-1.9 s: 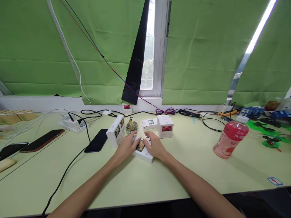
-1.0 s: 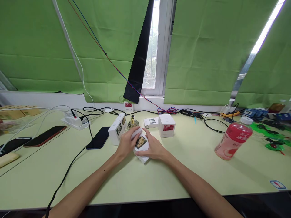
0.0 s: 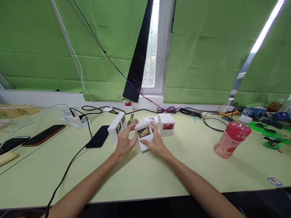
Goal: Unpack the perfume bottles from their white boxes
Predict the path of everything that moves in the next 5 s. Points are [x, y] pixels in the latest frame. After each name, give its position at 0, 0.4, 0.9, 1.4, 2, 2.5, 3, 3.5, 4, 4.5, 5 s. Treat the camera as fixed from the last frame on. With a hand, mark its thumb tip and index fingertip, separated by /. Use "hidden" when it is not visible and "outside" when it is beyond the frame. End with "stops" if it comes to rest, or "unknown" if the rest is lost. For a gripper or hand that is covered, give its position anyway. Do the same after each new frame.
white perfume box with a gold picture: [145, 136] [143, 136] [140, 137] [140, 138] [139, 139] [138, 139] [137, 141] [136, 142] [136, 144] stops
left hand: [137, 132]/[138, 125] [134, 130]/[137, 127] [134, 130]/[138, 128] [140, 133]/[140, 128] [143, 136]/[138, 129] [144, 136]/[137, 128] [141, 137]/[136, 129] [140, 137]/[137, 127] [142, 136]/[135, 132] stops
right hand: [141, 141]/[150, 122] [145, 136]/[150, 122] [143, 138]/[148, 123] [141, 140]/[147, 122] [141, 141]/[147, 127] [140, 144]/[146, 131] [140, 146]/[143, 132] [139, 146]/[143, 133] [143, 136]/[145, 134] [145, 133]/[146, 137] [143, 138]/[146, 137]

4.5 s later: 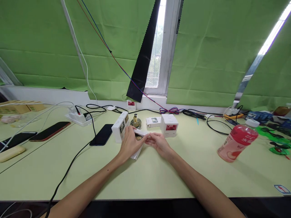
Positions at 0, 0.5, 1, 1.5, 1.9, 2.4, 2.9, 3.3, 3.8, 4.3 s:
round glass perfume bottle with a gold cap: [135, 124] [135, 124] [135, 124] [135, 124] [135, 124] [135, 124] [134, 125] [135, 126] [141, 128] [148, 131]
left hand: [146, 135]/[137, 131] [145, 135]/[136, 131] [147, 138]/[138, 131] [147, 141]/[140, 135] [146, 141]/[139, 134] [145, 141]/[138, 134] [146, 141]/[138, 134] [145, 141]/[138, 135] [146, 142]/[139, 135] [147, 143]/[141, 135]
right hand: [149, 132]/[149, 136] [146, 137]/[149, 136] [148, 138]/[149, 137] [150, 134]/[148, 132] [144, 125]/[140, 118] [140, 123]/[135, 117] [138, 126]/[135, 118] [139, 128]/[136, 119] [145, 130]/[142, 120] [150, 134]/[150, 122]

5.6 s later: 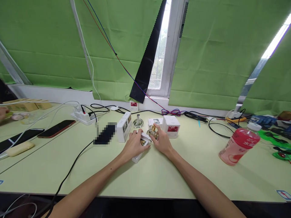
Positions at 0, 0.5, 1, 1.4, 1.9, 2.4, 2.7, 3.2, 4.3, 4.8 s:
left hand: [150, 145]/[144, 135] [150, 145]/[145, 135] [151, 145]/[146, 134] [152, 144]/[148, 135] [153, 145]/[148, 134] [154, 149]/[149, 133] stops
right hand: [152, 136]/[154, 124] [153, 134]/[157, 124] [155, 131]/[161, 123] [153, 131]/[159, 124] [152, 133]/[156, 126] [151, 133]/[156, 126] [151, 134]/[155, 127] [152, 132]/[156, 129] [150, 132]/[157, 132] [149, 134]/[155, 133]

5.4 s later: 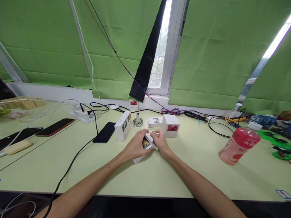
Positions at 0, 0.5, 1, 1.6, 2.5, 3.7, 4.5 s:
right hand: [150, 133]/[155, 132] [150, 133]/[155, 133] [150, 134]/[154, 134] [149, 136]/[152, 136] [148, 136]/[151, 138] stops

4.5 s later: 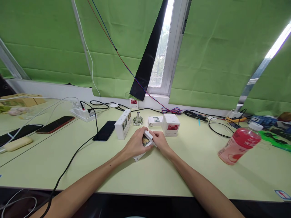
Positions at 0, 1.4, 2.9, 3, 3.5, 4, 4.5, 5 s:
white perfume box with a gold picture: [144, 145] [144, 136] stops
left hand: [151, 145]/[149, 132] [150, 136]/[141, 127] [150, 136]/[143, 127] [149, 136]/[143, 127] [148, 136]/[143, 127] [148, 136]/[143, 127] [148, 136]/[147, 127] [149, 135]/[147, 127]
right hand: [149, 130]/[151, 139] [153, 128]/[155, 124] [152, 129]/[150, 125] [152, 129]/[149, 125] [150, 130]/[146, 128] [150, 129]/[146, 128] [150, 129]/[146, 129] [150, 130]/[148, 130]

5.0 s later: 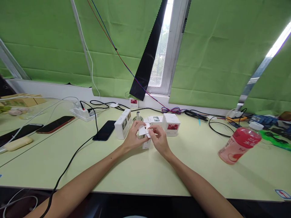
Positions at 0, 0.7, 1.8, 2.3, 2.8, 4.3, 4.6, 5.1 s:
left hand: [148, 135]/[147, 127] [148, 135]/[146, 126] [147, 131]/[145, 126] [145, 130]/[145, 127] [146, 130]/[145, 120] [145, 128]/[145, 124] [145, 128]/[148, 126] [145, 130]/[150, 127]
right hand: [150, 130]/[148, 130] [150, 130]/[147, 131] [151, 128]/[147, 130] [150, 129]/[147, 129] [152, 127]/[154, 120] [156, 125]/[151, 126] stops

